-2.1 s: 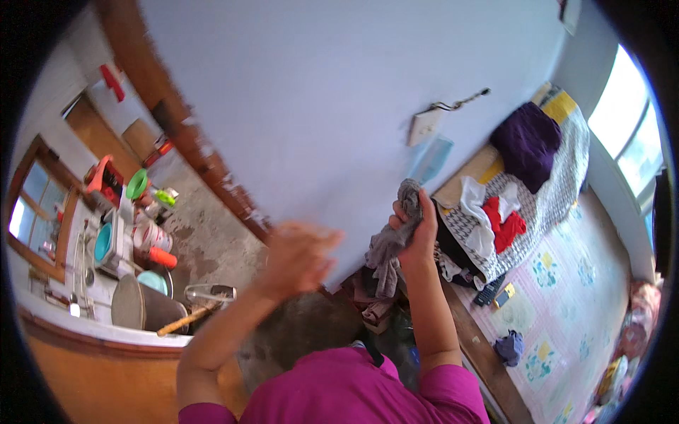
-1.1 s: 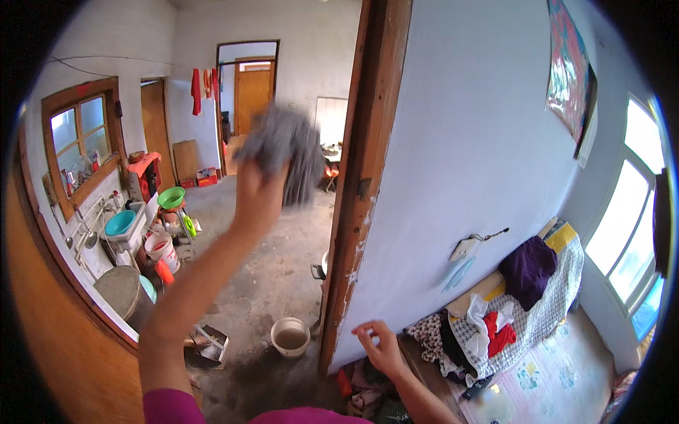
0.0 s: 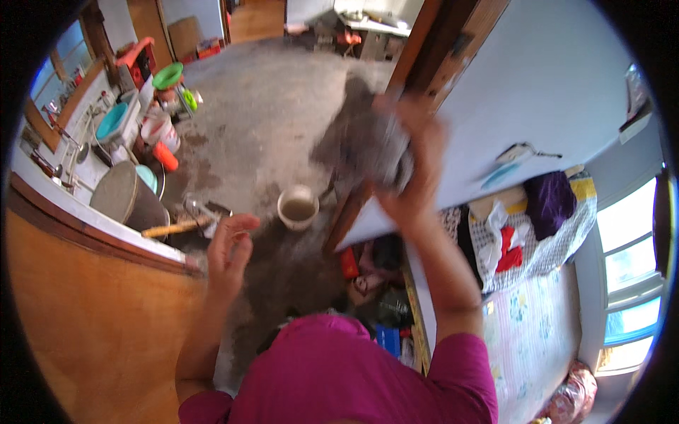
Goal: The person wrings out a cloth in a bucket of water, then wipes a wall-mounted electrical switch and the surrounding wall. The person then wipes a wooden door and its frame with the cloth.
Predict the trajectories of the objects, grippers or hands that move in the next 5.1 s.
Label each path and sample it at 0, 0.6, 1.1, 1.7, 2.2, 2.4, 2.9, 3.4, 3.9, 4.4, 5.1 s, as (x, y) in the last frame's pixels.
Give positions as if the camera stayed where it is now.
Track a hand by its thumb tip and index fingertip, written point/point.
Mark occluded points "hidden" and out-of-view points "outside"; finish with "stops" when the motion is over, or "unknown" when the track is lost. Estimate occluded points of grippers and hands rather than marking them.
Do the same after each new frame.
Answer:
grey cleaning cloth: (363, 143) (337, 216) (330, 254) (425, 295) (434, 297) (422, 266) (406, 234) (397, 240) (429, 324) (363, 280) (370, 233)
left hand: (250, 243)/(250, 221) (236, 290)/(239, 286) (237, 300)/(241, 296) (292, 315)/(293, 309) (435, 264)/(431, 255) (440, 231)/(430, 224) (400, 285)/(403, 274) (313, 334)/(312, 327) (312, 345)/(310, 339) (285, 358)/(284, 360) (139, 423)/outside
right hand: (360, 163)/(379, 103) (357, 213)/(340, 192) (335, 250)/(342, 234) (422, 300)/(435, 298) (427, 307)/(438, 294) (416, 275)/(428, 258) (403, 243)/(406, 231) (404, 246)/(404, 231) (429, 335)/(429, 322) (368, 277)/(361, 260) (354, 228)/(356, 218)

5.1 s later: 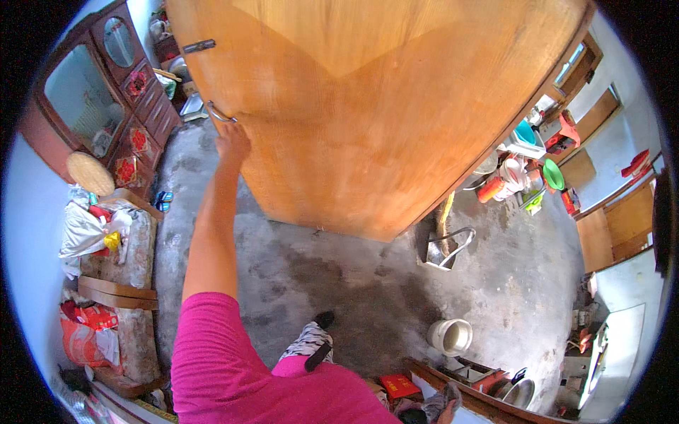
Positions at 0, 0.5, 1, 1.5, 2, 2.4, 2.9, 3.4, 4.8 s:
grey cleaning cloth: (441, 403) (453, 348) (430, 364) (429, 374) (410, 411) (418, 423) outside outside outside
wooden door with metal handle and bolt: (366, 95) (339, 128) (305, 150) (304, 143) (595, 179) (575, 232) (564, 264) (534, 263) (530, 228)
left hand: (246, 138)/(237, 126) (206, 131)/(205, 117) (189, 197)/(176, 183) (185, 282)/(188, 265) outside/(322, 406) outside/(349, 422) outside/(348, 423) outside outside
right hand: (449, 391)/(455, 390) (460, 364)/(458, 348) (446, 370)/(440, 353) (443, 374)/(435, 360) (439, 423)/(436, 389) outside/(437, 402) outside/(412, 405) outside/(395, 409) outside/(359, 399)

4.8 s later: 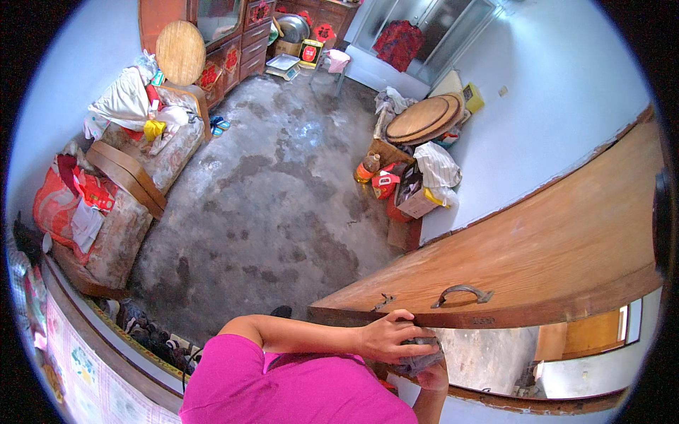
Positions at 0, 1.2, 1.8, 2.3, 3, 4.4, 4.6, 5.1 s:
grey cleaning cloth: (419, 355) (422, 355) (415, 328) (418, 323) (423, 346) (470, 297) (479, 279) (549, 216)
wooden door with metal handle and bolt: (541, 249) (573, 255) (546, 237) (500, 202) (513, 159) (437, 137) (433, 134) (428, 94)
left hand: (411, 353)/(435, 347) (406, 364)/(431, 351) (402, 337)/(426, 324) (398, 341)/(432, 300) (428, 282)/(442, 247) (264, 108)/(248, 99) (261, 98)/(246, 91) (257, 103)/(236, 107)
right hand: (423, 368)/(425, 334) (429, 366)/(423, 338) (413, 343)/(419, 314) (419, 339)/(419, 309) (444, 346)/(431, 330) (482, 292)/(476, 284) (492, 277)/(484, 268) (556, 213)/(555, 209)

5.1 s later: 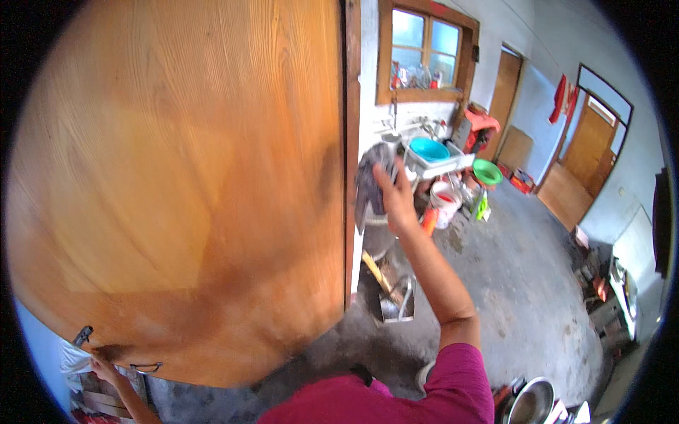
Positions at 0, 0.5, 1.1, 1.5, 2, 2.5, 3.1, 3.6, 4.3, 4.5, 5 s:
grey cleaning cloth: (375, 180) outside outside outside outside outside outside outside outside hidden hidden
wooden door with metal handle and bolt: (191, 191) (200, 111) stops
left hand: (90, 350)/(91, 353) (168, 381)/(164, 378) (187, 335)/(165, 335) (204, 339)/(186, 335) (202, 347)/(194, 343) (219, 348)/(215, 345) (237, 350)/(238, 349) (249, 342)/(248, 341) (258, 314)/(253, 308) (288, 291)/(287, 286) (327, 277)/(328, 273)
right hand: (377, 166)/(379, 158) outside outside outside outside outside outside outside outside unknown

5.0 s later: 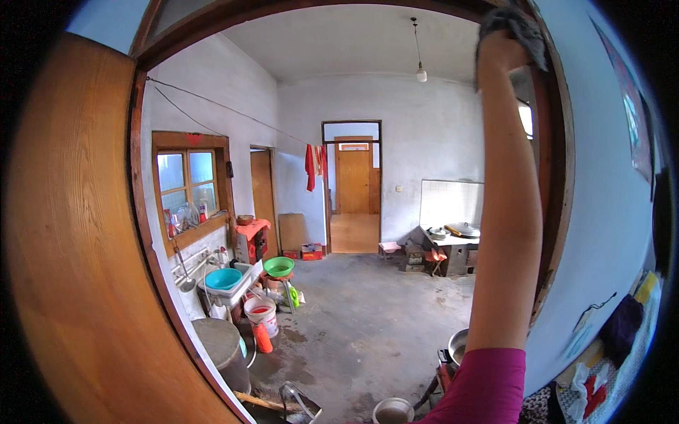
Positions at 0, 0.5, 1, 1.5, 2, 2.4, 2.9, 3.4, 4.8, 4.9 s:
grey cleaning cloth: (515, 30) (490, 33) (374, 2) (288, 1) (174, 35) (156, 45) (265, 13) outside (165, 50) (164, 56)
right hand: (489, 37)/(507, 40) (465, 26)/(482, 36) outside outside (158, 47)/(164, 33) (146, 63)/(148, 50) (255, 22)/(255, 9) outside (149, 59)/(159, 52) (147, 63)/(155, 52)

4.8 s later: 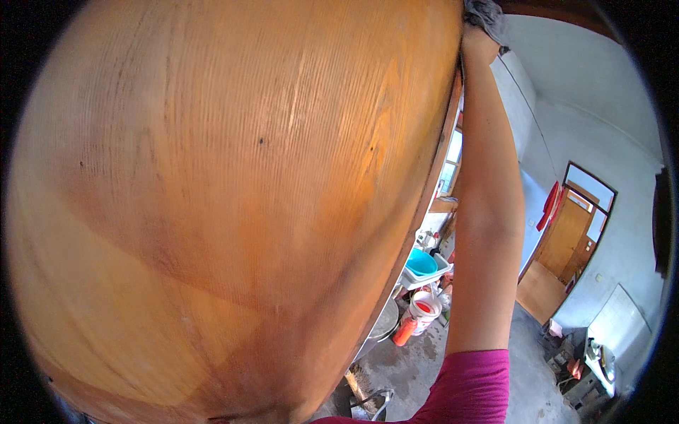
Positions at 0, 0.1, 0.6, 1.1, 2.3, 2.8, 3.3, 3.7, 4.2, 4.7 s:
grey cleaning cloth: (485, 18) (490, 25) (454, 112) (389, 330) (400, 63) (386, 81) (354, 296) (434, 157) (336, 337) (373, 369)
left hand: (223, 423)/(223, 420) outside/(222, 420) outside outside (441, 4)/outside (408, 83)/(403, 57) (354, 300)/(355, 283) (428, 123)/(448, 85) (338, 344)/(347, 321) (369, 369)/(357, 356)
right hand: (466, 18)/(476, 16) (469, 22)/(476, 14) (449, 121)/(459, 112) (394, 322)/(386, 311) (420, 376)/(412, 376) (402, 379)/(398, 380) (408, 387)/(403, 389) (416, 385)/(412, 385) (412, 393)/(407, 394) (403, 393)/(401, 378)

